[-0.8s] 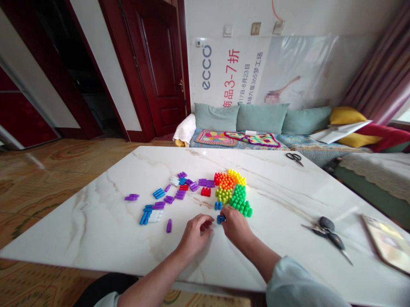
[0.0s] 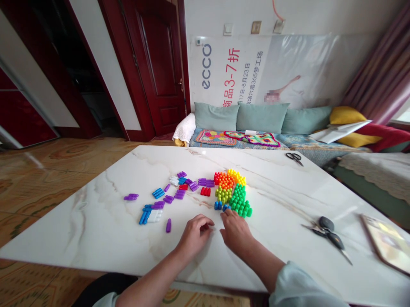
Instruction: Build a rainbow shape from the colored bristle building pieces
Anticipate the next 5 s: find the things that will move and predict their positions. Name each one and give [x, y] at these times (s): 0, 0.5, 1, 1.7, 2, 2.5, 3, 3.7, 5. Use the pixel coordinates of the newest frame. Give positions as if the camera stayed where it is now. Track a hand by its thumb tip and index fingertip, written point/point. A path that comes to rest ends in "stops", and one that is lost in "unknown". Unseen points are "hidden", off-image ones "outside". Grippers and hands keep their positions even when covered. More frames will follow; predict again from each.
blue three-peg bristle piece: [158, 194] [158, 194] [167, 195] [204, 212] stops
blue bristle piece: [144, 217] [144, 217] [146, 215] [147, 212] [148, 211] [176, 213] stops
blue bristle piece: [182, 181] [182, 181] [182, 181] [182, 181] [182, 181] [182, 181] [183, 182] [191, 194] [195, 208]
white three-peg bristle piece: [155, 216] hidden hidden hidden [159, 215] [188, 214] [188, 214] [188, 214] hidden
white bristle piece: [174, 181] [174, 181] [174, 181] [174, 181] [174, 181] [174, 181] [181, 188] [198, 204] [204, 200]
purple bristle piece: [158, 205] [158, 205] [157, 205] [157, 205] [157, 206] [188, 198] stops
left hand: [207, 231]/[214, 228] [184, 203]/[187, 194] [167, 196]/[170, 190] [163, 204]/[168, 193] [149, 216]/[153, 203] [176, 202]/[177, 197] [181, 186]/[189, 180] [190, 195]/[187, 189] [197, 212]/[192, 206]
right hand: [224, 229]/[222, 223] [223, 233]/[221, 224] [222, 234]/[220, 224] [223, 234]/[220, 223] [222, 234]/[221, 223] [222, 234]/[220, 223] [222, 235]/[220, 224] [213, 222]/[213, 211] [207, 209]/[209, 206]

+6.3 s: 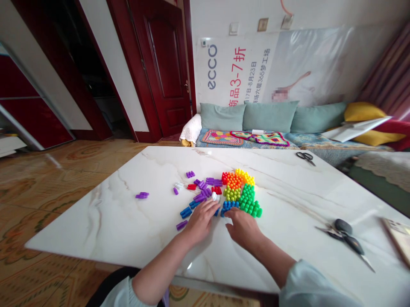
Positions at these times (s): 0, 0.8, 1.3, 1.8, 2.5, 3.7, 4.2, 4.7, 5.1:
blue three-peg bristle piece: [217, 211] [212, 215] [218, 212] [218, 220] [235, 220] [229, 208] [231, 207] stops
purple bristle piece: [201, 206] [201, 206] [201, 206] [201, 206] [201, 206] [201, 206] [201, 206] [201, 206] [210, 203]
left hand: [208, 218]/[222, 207] [212, 220]/[218, 208] [217, 218]/[216, 208] [216, 222]/[219, 218] [215, 227]/[221, 225] [209, 218]/[214, 218] [190, 208]/[197, 198] [189, 201]/[193, 194] [203, 207]/[205, 201]
right hand: [229, 224]/[224, 218] [219, 223]/[217, 214] [222, 219]/[220, 218] [224, 221]/[219, 219] [246, 219]/[239, 218] [237, 209]/[234, 207] [227, 218]/[226, 217] [222, 225]/[221, 225] [220, 224]/[216, 213]

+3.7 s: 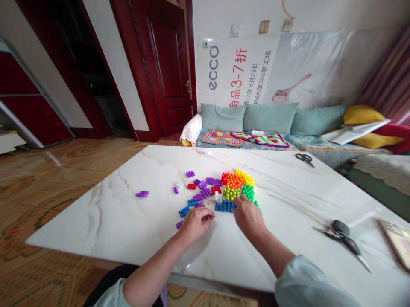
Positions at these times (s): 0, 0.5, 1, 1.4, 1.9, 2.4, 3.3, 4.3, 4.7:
blue bristle piece: [193, 202] [193, 202] [190, 198] [202, 205] [189, 193] [210, 212] [211, 212] [218, 207] [219, 207]
purple bristle piece: [200, 206] [200, 206] [200, 206] [210, 203] [193, 207] hidden hidden hidden hidden
left hand: [209, 218]/[214, 218] [189, 207]/[197, 197] [190, 200]/[193, 194] [203, 206]/[205, 200] [190, 192]/[193, 188] [211, 216]/[212, 213] [212, 219]/[212, 215] [214, 216]/[215, 216] [195, 208]/[199, 205]
right hand: [237, 208]/[234, 207] [227, 217]/[226, 217] [222, 224]/[220, 224] [220, 223]/[216, 212] [219, 226]/[215, 216] [220, 224]/[213, 206] [216, 227]/[215, 215] [224, 223]/[222, 218] [223, 224]/[221, 219]

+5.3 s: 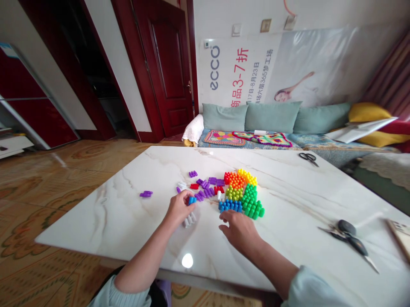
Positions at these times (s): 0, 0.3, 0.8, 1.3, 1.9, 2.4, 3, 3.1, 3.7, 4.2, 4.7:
blue bristle piece: [192, 200] [217, 211] [225, 208] [234, 210] [232, 209] [232, 209] hidden hidden hidden hidden hidden
white three-peg bristle piece: [190, 220] [190, 220] [190, 220] [190, 220] [190, 220] [194, 212] [223, 207] [225, 208] [241, 198] [246, 192] [253, 187]
left hand: [195, 205]/[195, 199] [218, 212]/[211, 208] [220, 217]/[217, 215] [219, 222]/[217, 220] [188, 207]/[189, 202] [193, 217]/[197, 209] [218, 213]/[220, 206] [219, 213]/[221, 206] [216, 216]/[218, 214] [210, 210]/[215, 202] [221, 185]/[227, 186]
right hand: [223, 225]/[221, 219] [218, 222]/[217, 219] [232, 213]/[227, 209] [242, 213]/[237, 211] [238, 226]/[234, 220] [235, 228]/[232, 222] [225, 214]/[222, 209] [225, 214]/[223, 211] [243, 203]/[242, 200] [247, 197]/[249, 198] [252, 192]/[254, 194]

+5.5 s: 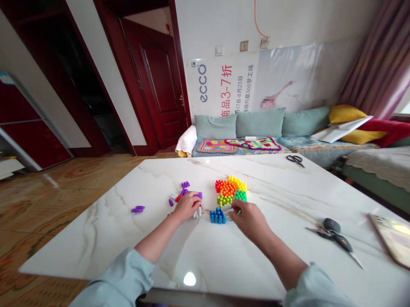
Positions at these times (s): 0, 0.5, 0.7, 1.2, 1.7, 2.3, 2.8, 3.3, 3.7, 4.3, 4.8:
white three-peg bristle piece: [228, 210] [221, 236] [220, 236] [210, 230] [208, 233] stops
white bristle piece: [198, 212] [195, 217] [194, 220] [201, 219] [202, 226] stops
red three-peg bristle piece: [210, 198] [210, 198] [210, 198] [210, 198] [210, 198] [198, 205] [195, 210] [205, 215] [215, 205] [253, 225] [254, 222]
left hand: [199, 204]/[203, 204] [198, 220]/[200, 212] [196, 222]/[197, 217] [205, 217]/[202, 217] [204, 228]/[202, 225] [191, 215]/[203, 205] [194, 213]/[199, 210] [200, 208]/[203, 204] [202, 209]/[205, 208] [201, 213]/[203, 212] [201, 214]/[203, 213]
right hand: [234, 213]/[232, 213] [230, 233]/[221, 231] [228, 233]/[220, 232] [218, 232]/[212, 224] [215, 233]/[210, 223] [222, 238]/[214, 232] [221, 237]/[215, 231] [210, 221]/[211, 212] [217, 209]/[222, 210] [263, 229]/[257, 225] [265, 223]/[257, 218]

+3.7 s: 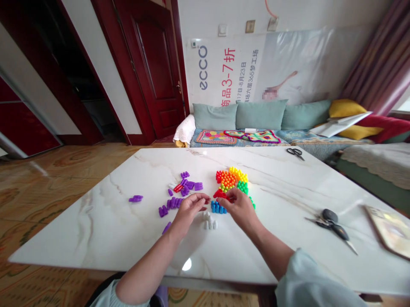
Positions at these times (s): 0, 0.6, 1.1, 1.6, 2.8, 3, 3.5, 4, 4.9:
white three-peg bristle piece: [210, 224] [210, 224] [210, 224] [210, 224] [223, 222] [227, 217] [229, 212] hidden hidden
white bristle piece: [206, 217] [206, 217] [206, 217] [206, 217] [212, 223] [211, 223] [213, 216] [217, 214] [217, 212]
red three-peg bristle piece: [220, 195] [256, 215] [256, 212] stops
left hand: [206, 199]/[208, 198] [203, 203]/[205, 202] [203, 204]/[205, 203] [201, 210]/[205, 204] [216, 232]/[217, 221] [215, 230]/[217, 220] [210, 221]/[215, 214] [220, 227]/[217, 225] [181, 193]/[184, 188]
right hand: [221, 199]/[226, 200] [265, 218]/[259, 215] [266, 213]/[258, 209] [261, 212]/[258, 198] [231, 221]/[226, 220] [235, 216]/[230, 213] [231, 212]/[227, 210] [229, 219]/[227, 220] [224, 225]/[222, 227]

